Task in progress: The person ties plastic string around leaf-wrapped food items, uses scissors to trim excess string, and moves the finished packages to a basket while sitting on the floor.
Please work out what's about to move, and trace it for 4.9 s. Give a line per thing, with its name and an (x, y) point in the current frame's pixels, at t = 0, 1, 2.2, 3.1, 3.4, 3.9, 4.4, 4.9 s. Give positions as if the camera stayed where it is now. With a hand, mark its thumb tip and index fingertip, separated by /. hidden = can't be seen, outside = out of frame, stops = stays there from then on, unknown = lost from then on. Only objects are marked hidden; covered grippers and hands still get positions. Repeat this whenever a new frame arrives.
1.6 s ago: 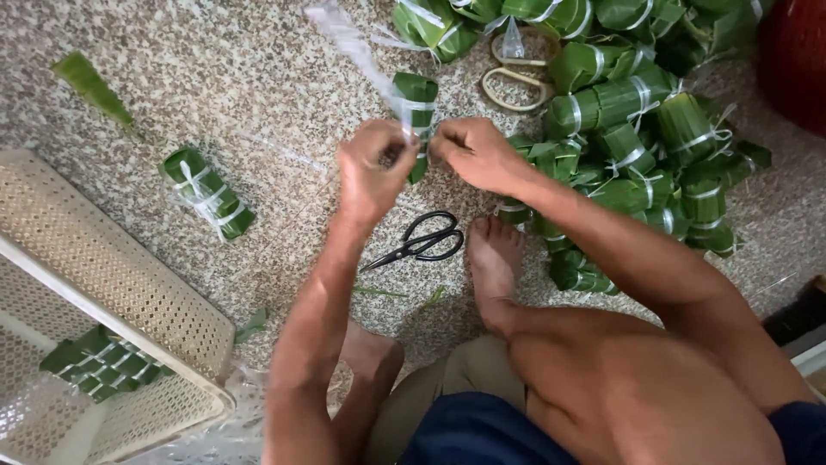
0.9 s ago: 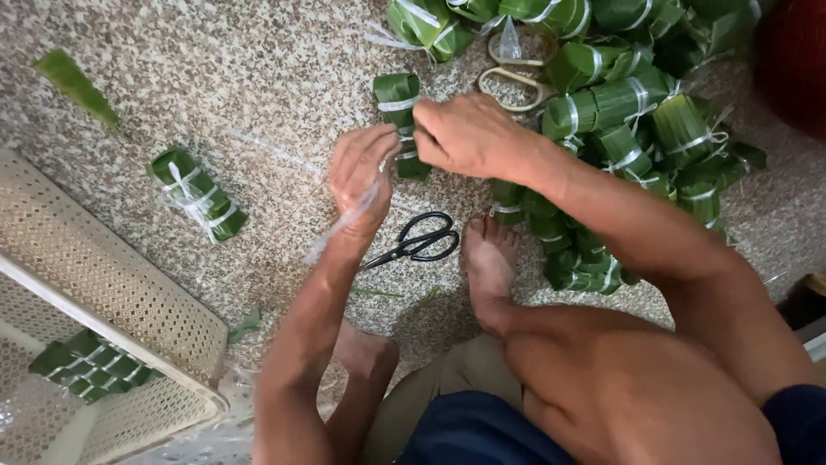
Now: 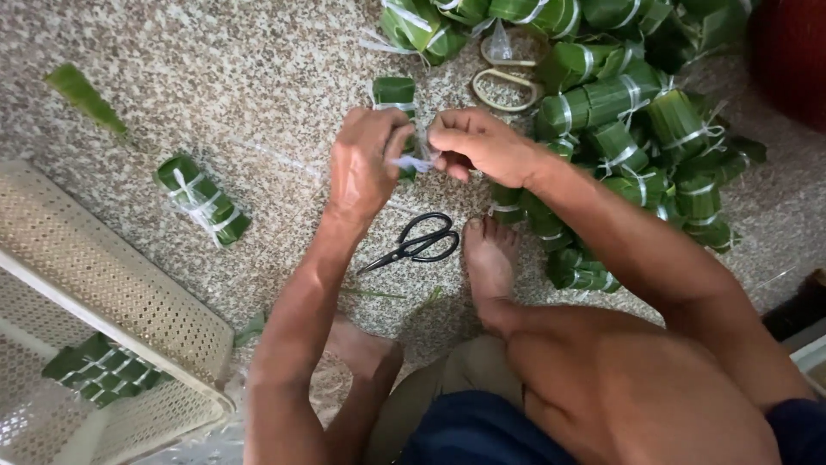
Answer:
black scissors: (416, 245) (416, 245) (416, 245) (416, 245) (416, 245) (416, 245) (416, 253) (465, 141)
translucent white plastic string: (413, 160) (407, 131) (388, 112) (406, 133) (403, 140) (385, 136) (406, 105) (382, 110)
left hand: (412, 128)/(406, 128) (408, 134)/(408, 134) (395, 137)/(399, 129) (401, 142)/(400, 140) (396, 145)/(398, 150) (393, 130)/(399, 113) (392, 119)/(383, 105) (389, 103)/(398, 88)
right hand: (433, 135)/(441, 152) (416, 124)/(422, 141) (411, 137)/(414, 138) (413, 132)/(412, 139) (412, 136)/(412, 139) (402, 145)/(401, 142) (438, 258)/(427, 248) (447, 194)/(494, 119)

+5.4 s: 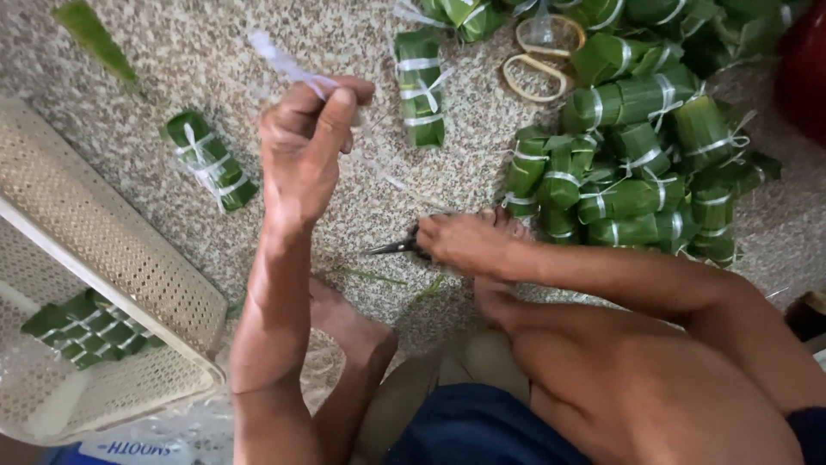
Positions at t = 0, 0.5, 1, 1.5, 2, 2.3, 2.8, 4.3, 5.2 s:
translucent white plastic string: (294, 68) (425, 163) (448, 131) (448, 129) (447, 147) (439, 154) (447, 161) (453, 144) (454, 158)
translucent white plastic string: (288, 96) (280, 90) (275, 86) (434, 171) (454, 196) (462, 203) (466, 175) (478, 148) hidden
left hand: (351, 101)/(366, 101) (434, 196)/(436, 202) (287, 97)/(284, 105) (421, 154)/(420, 161) (445, 177)/(424, 166) (437, 172)/(436, 131) (423, 146)/(434, 140) (438, 145)/(441, 147) (444, 159)/(448, 155)
right hand: (437, 243)/(439, 237) (422, 166)/(426, 170) (446, 142)/(444, 155) (446, 141)/(445, 150) (445, 158)/(450, 166) (442, 176)/(445, 181) (444, 147)/(426, 158) (451, 142)/(454, 151) (462, 168)/(448, 153)

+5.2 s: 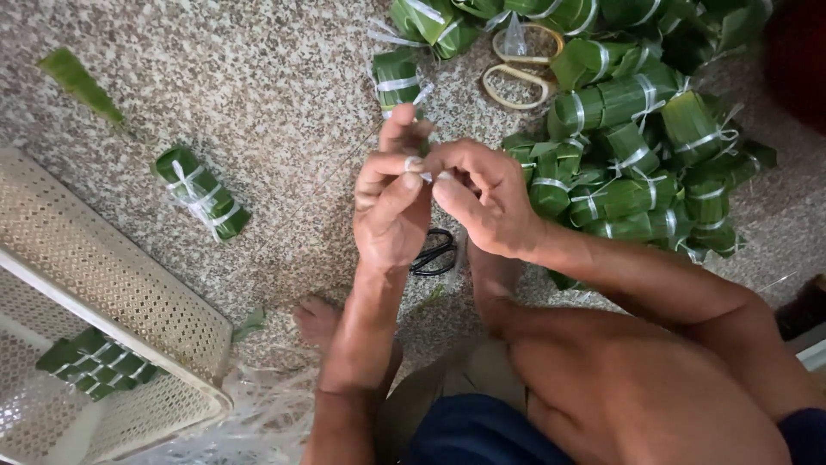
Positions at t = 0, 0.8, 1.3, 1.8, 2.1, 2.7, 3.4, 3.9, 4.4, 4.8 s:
green leaf-wrapped package: (399, 99) (399, 99) (399, 99) (399, 99) (399, 99) (399, 99) (243, 163) (153, 204) (41, 315) (73, 358)
green leaf-wrapped package: (201, 192) (201, 192) (201, 192) (201, 192) (201, 192) (201, 192) (164, 185) (87, 218) (61, 340) (85, 397)
translucent white plastic string: (427, 176) (419, 200) (435, 195) (429, 177) (435, 180) (434, 181) (472, 182) (452, 181) (464, 200) (461, 197)
left hand: (417, 178)/(420, 175) (419, 208)/(423, 207) (423, 192)/(433, 192) (421, 181)/(427, 175) (426, 181)/(425, 178) (413, 179)/(421, 175) (277, 170)/(227, 156) (186, 185)/(72, 168) (81, 303)/(11, 278) (99, 355)/(96, 295)
right hand: (436, 185)/(422, 171) (443, 203)/(428, 211) (447, 191)/(447, 196) (438, 178)/(437, 169) (444, 183)/(440, 179) (440, 187)/(438, 187) (461, 146)/(452, 146) (440, 157)/(435, 157) (444, 160)/(438, 160) (438, 158)/(432, 157)

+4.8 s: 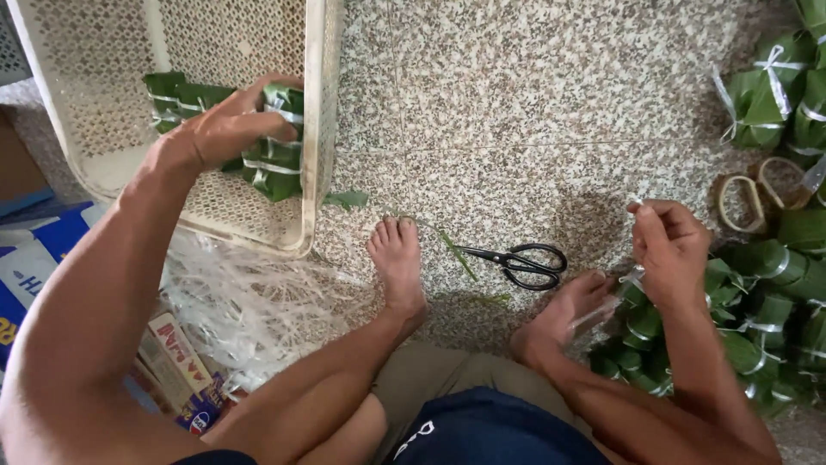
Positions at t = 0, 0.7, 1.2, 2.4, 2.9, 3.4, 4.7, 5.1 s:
green leaf-wrapped package: (284, 123) (290, 149) hidden hidden hidden hidden hidden hidden
green leaf-wrapped package: (767, 96) (767, 96) (767, 96) (767, 96) (702, 139) (647, 201) (662, 224) (709, 223)
translucent white plastic string: (632, 258) (637, 257) (657, 248) (672, 296) (786, 197) (750, 165) outside outside
left hand: (288, 136)/(304, 84) (280, 159)/(304, 129) (256, 65)/(247, 71) (757, 87)/outside (686, 154)/(728, 89) (642, 206)/(630, 198) (663, 232)/(671, 199) (706, 241)/(698, 205)
right hand: (645, 214)/(639, 209) (649, 222)/(644, 217) (690, 222)/(679, 212) (733, 243)/(708, 232) (785, 202)/(774, 173) (793, 226)/(732, 203) (721, 253)/(757, 197) (777, 246)/(779, 200)

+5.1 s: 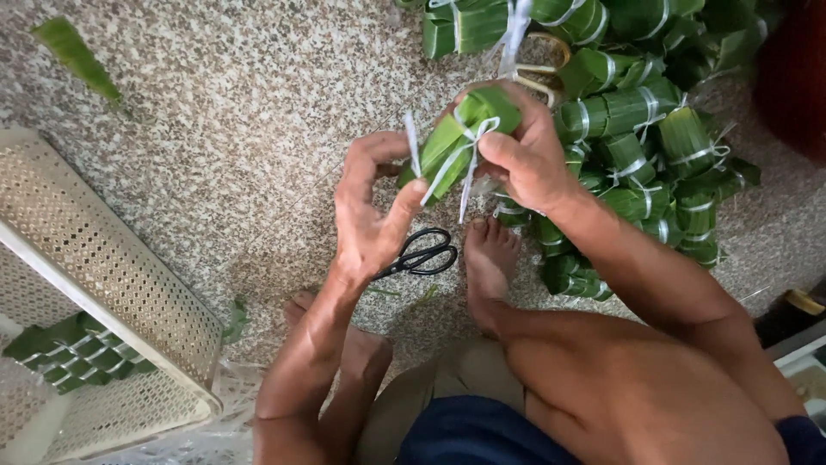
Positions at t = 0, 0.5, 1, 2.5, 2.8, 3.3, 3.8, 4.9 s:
green leaf-wrapped package: (458, 142) (462, 148) (444, 141) (389, 138) (414, 151) (407, 164) (415, 141) (405, 133)
translucent white plastic string: (512, 45) (502, 47) (492, 55) (448, 175) (447, 204) (420, 167) (407, 146) (384, 123)
left hand: (427, 184)/(413, 152) (435, 183)/(424, 157) (443, 173)/(421, 140) (396, 160)/(374, 128) (421, 184)/(401, 136) (413, 191)/(396, 148) (423, 159)/(392, 128) (349, 86)/(359, 92)
right hand: (478, 148)/(462, 105) (471, 163)/(455, 116) (439, 160)/(442, 117) (475, 192)/(485, 206) (466, 226)/(486, 220) (430, 157)/(430, 158) (428, 155)/(426, 169) (401, 156)/(430, 148)

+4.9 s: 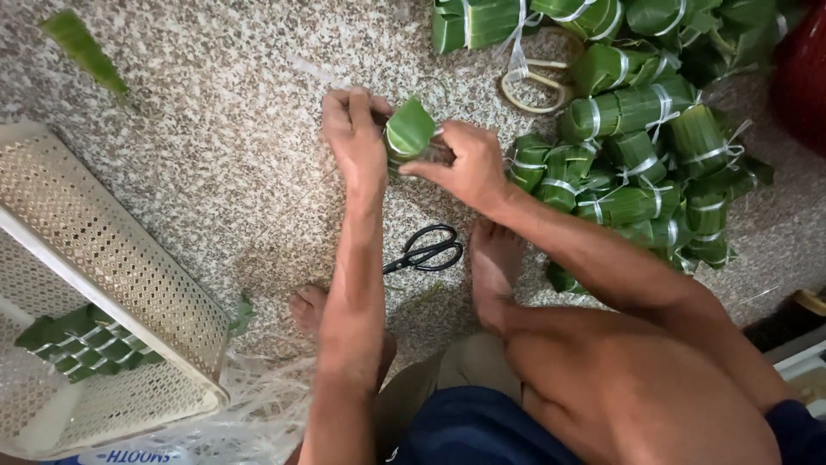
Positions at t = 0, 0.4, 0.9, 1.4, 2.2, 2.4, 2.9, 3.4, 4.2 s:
green leaf-wrapped package: (409, 136) (400, 132) (392, 112) (391, 104) (393, 104) (387, 104) (384, 118) (407, 118) (415, 118)
translucent white plastic string: (387, 127) (379, 128) (378, 117) (412, 112) (409, 118) (402, 132) (394, 119) (412, 124) (436, 123)
left hand: (353, 89)/(362, 95) (336, 90)/(342, 94) (330, 95)/(335, 98) (402, 122)/(402, 113) (403, 128)/(403, 116) (402, 135)/(398, 131) (397, 127)/(393, 139) (394, 131)/(391, 134) (428, 123)/(412, 121)
right hand: (404, 159)/(433, 151) (402, 159)/(435, 170) (401, 135)/(430, 147) (425, 129)/(432, 135) (421, 111)/(428, 129) (416, 129)/(421, 147) (402, 123)/(390, 122) (441, 122)/(450, 126) (458, 122)/(465, 134)

